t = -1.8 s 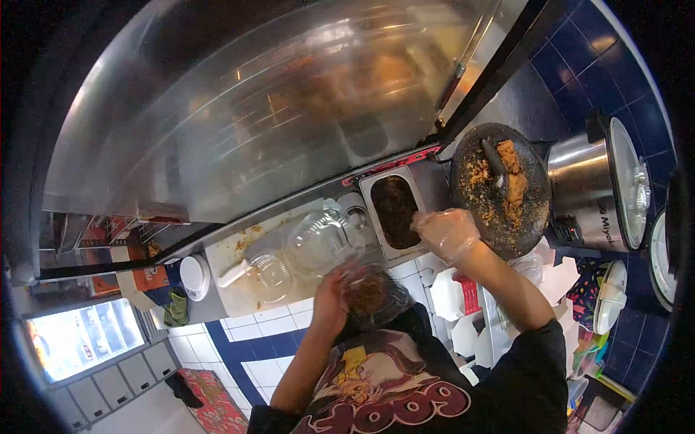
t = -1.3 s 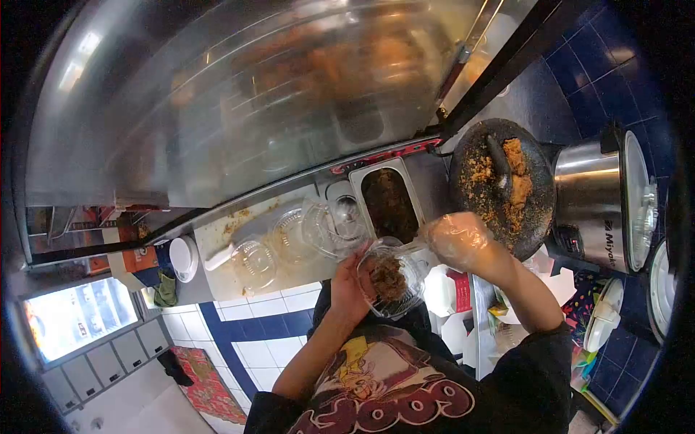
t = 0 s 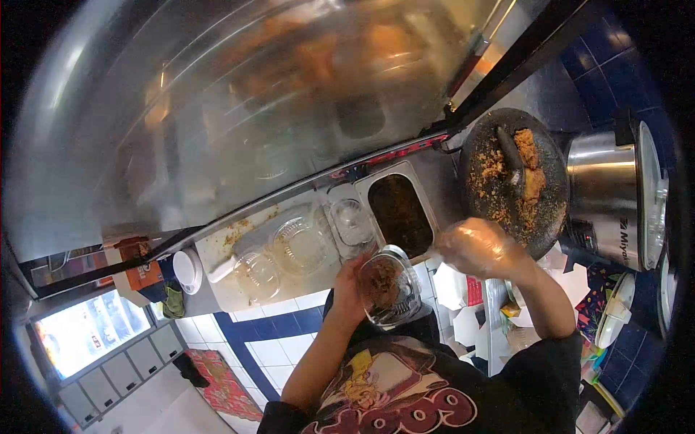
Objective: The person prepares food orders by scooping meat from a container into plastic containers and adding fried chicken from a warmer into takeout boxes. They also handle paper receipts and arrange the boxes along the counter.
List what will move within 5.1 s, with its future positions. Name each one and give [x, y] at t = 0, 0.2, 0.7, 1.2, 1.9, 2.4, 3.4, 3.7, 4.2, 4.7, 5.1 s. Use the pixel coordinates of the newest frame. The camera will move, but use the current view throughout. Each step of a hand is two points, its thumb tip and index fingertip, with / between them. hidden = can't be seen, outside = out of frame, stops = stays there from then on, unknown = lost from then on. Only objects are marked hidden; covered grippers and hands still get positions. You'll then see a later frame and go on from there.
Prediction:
clear plastic clamshell container with meat: [388, 286] [379, 278] [364, 297] [397, 283] [366, 294] [371, 289] [359, 319] [351, 313] [383, 311] [399, 291] [396, 293]
black ladle: [421, 257] [425, 237] [425, 227] [415, 262] [430, 227] [395, 314] [372, 352] [395, 330] [405, 233] [419, 261] [421, 244]
left hand: [361, 254]/[384, 247] [353, 241]/[376, 230] [326, 264]/[343, 246] [362, 259]/[374, 239] [329, 264]/[336, 245] [324, 264]/[331, 242] [327, 282]/[337, 254] [314, 283]/[326, 258] [351, 282]/[369, 271] [366, 263]/[390, 260] [358, 265]/[379, 261]
right hand: [447, 254]/[446, 243] [459, 244]/[461, 241] [459, 247]/[459, 238] [442, 254]/[444, 246] [474, 242]/[471, 246] [456, 335]/[442, 319] [445, 361]/[421, 358] [467, 345]/[451, 335] [422, 239]/[421, 235] [439, 254]/[439, 245] [450, 242]/[454, 241]

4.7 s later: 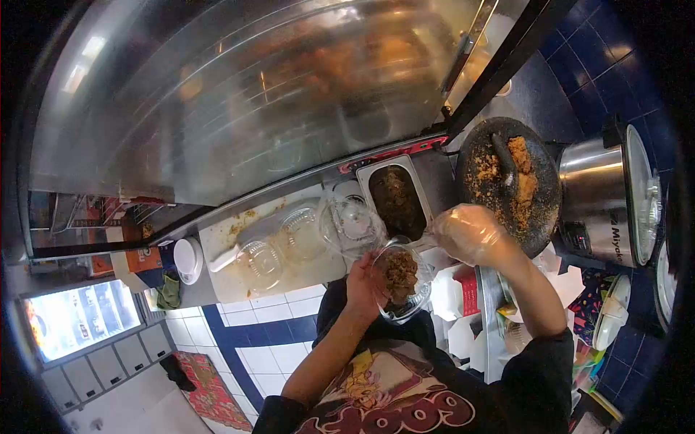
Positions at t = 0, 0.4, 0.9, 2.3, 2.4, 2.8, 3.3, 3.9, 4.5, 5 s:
clear plastic clamshell container with meat: [400, 278] [397, 281] [363, 282] [364, 299] [368, 299] [363, 302] [344, 298] [375, 326] outside outside
black ladle: [420, 242] [422, 232] [431, 217] [391, 305] [389, 309] [388, 317] [441, 237] [422, 237] [422, 237] hidden
left hand: [369, 250]/[392, 248] [361, 252]/[382, 249] [325, 256]/[343, 251] [330, 258]/[353, 253] [334, 259]/[357, 254] [330, 261]/[353, 256] [308, 264]/[330, 258] [343, 301]/[350, 276] outside/[449, 420] outside
right hand: [439, 237]/[438, 229] [448, 228]/[452, 230] [469, 221]/[466, 229] [448, 334]/[424, 325] [443, 334]/[418, 326] [438, 336]/[421, 333] [481, 277]/[475, 263] [415, 345]/[405, 309] outside outside

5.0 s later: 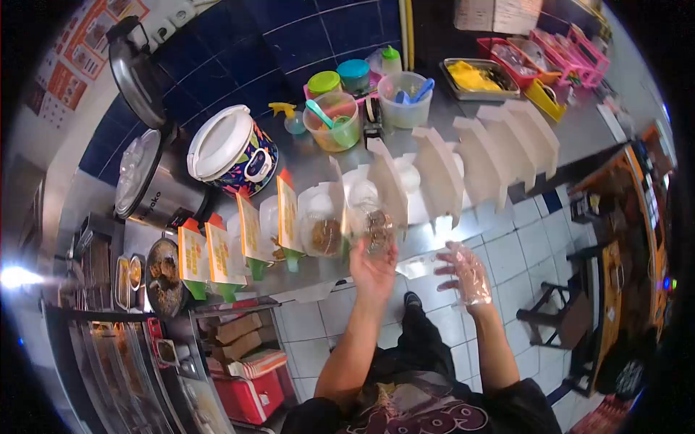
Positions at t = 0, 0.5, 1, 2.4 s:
clear plastic clamshell container with meat: [376, 230] [371, 208] [363, 232] hidden
left hand: [361, 239]/[370, 226] [371, 212]/[348, 220] [375, 235]/[360, 219] outside
right hand: [457, 250]/[448, 243] [438, 271]/[432, 264] [390, 281]/[389, 271] outside

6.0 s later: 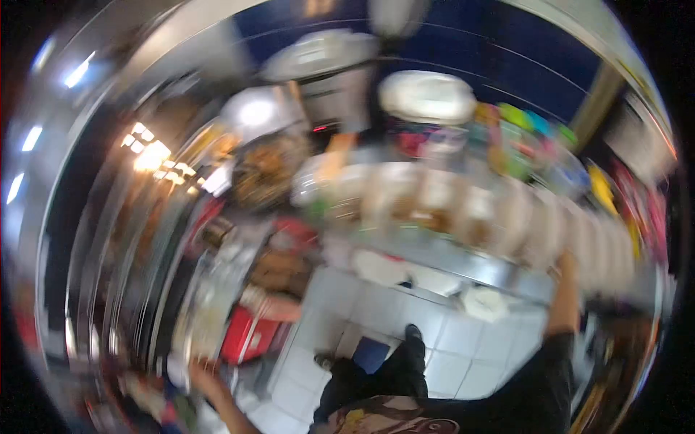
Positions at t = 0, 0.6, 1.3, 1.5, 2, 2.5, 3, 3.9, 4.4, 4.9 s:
metal tray of fried chicken: hidden [75, 340] [80, 354] [81, 355] [80, 356] [81, 358] [80, 360] [78, 360] hidden hidden
handful of fried chicken pieces: hidden hidden hidden [83, 345] [79, 343] [80, 347] [85, 351] [75, 341] [191, 332] [579, 259]
left hand: [193, 356]/[197, 351] [76, 351]/[82, 345] [88, 370]/[91, 369] [89, 371]/[93, 370] [89, 371]/[93, 370] [89, 372]/[91, 369] [88, 372]/[91, 369] [84, 371]/[88, 368] [83, 345]/[85, 341] [247, 322]/[256, 319]
right hand: [558, 247]/[557, 244] [113, 295]/[109, 284] [88, 347]/[83, 346] [86, 348]/[83, 345] [81, 347]/[77, 342] [82, 351]/[78, 345] [87, 355]/[87, 348] [74, 345]/[75, 343] [190, 328]/[190, 315] [567, 249]/[567, 246]

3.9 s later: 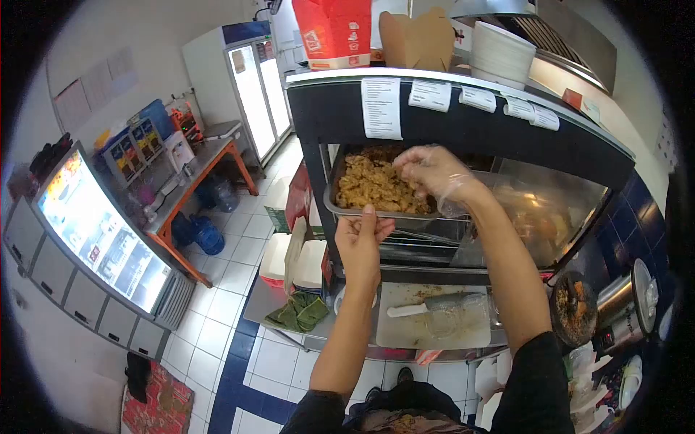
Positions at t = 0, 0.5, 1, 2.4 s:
handful of fried chicken pieces: [414, 176] [535, 380] hidden hidden
left hand: [370, 203]/[372, 207] [357, 162]/[359, 162] [494, 381]/[492, 383] outside
right hand: [406, 173]/[401, 169] [542, 380]/[545, 370] unknown

